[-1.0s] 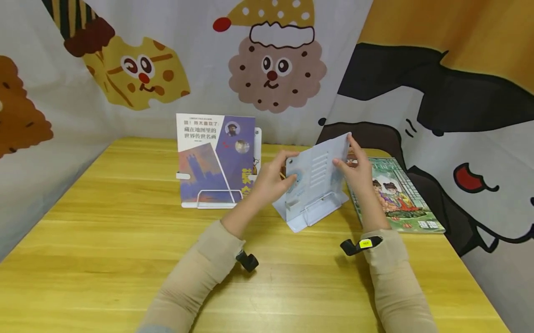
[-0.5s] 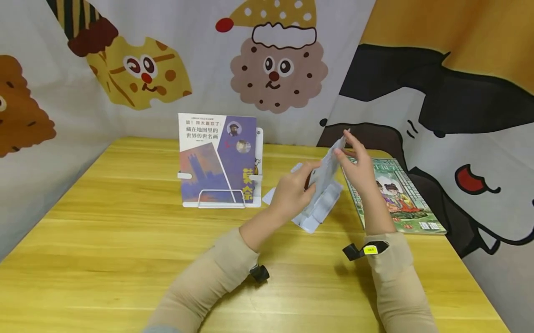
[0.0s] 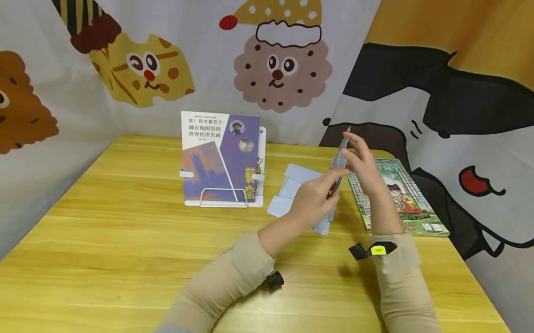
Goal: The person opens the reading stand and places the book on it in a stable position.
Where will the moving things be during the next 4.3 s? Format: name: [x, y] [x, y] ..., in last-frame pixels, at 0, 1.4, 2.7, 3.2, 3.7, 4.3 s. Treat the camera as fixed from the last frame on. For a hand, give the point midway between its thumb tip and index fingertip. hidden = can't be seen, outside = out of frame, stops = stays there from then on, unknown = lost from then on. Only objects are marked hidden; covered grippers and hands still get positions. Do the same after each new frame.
light blue reading stand: [334, 178] [327, 180] [323, 183] [320, 185] [318, 185] [315, 184]
left hand: [346, 180] [292, 203] [296, 205] [297, 206] [297, 206] [307, 188]
right hand: [346, 140] [340, 136] [319, 145] [306, 150] [304, 149] [302, 130]

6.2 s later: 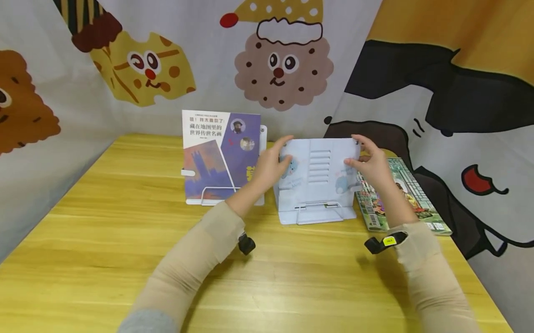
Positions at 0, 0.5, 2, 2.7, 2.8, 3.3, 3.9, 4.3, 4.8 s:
light blue reading stand: [318, 179] [315, 169] stops
green illustrated magazine: [401, 193] [401, 193] [401, 193] [392, 192] [392, 192] [394, 193] [396, 195] [402, 194] [414, 189]
left hand: [294, 145] [291, 133] [353, 189] [376, 207] [377, 208] [376, 209] [374, 213] [383, 212] [391, 213]
right hand: [351, 148] [349, 142] [419, 185] [432, 204] [432, 204] [432, 206] [431, 206] [426, 209] [432, 200]

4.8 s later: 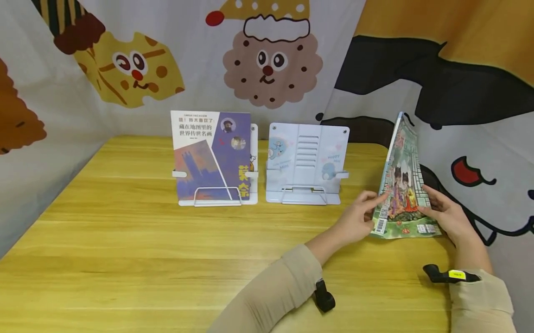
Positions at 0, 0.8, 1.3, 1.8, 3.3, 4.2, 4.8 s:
green illustrated magazine: [404, 183] [390, 168] [385, 132] [360, 91] [319, 118] [311, 144] hidden
left hand: [383, 207] [344, 189] [322, 156] [299, 106] [282, 115] [281, 136] unknown
right hand: [423, 193] [419, 183] [416, 158] [393, 116] [352, 127] [345, 146] unknown

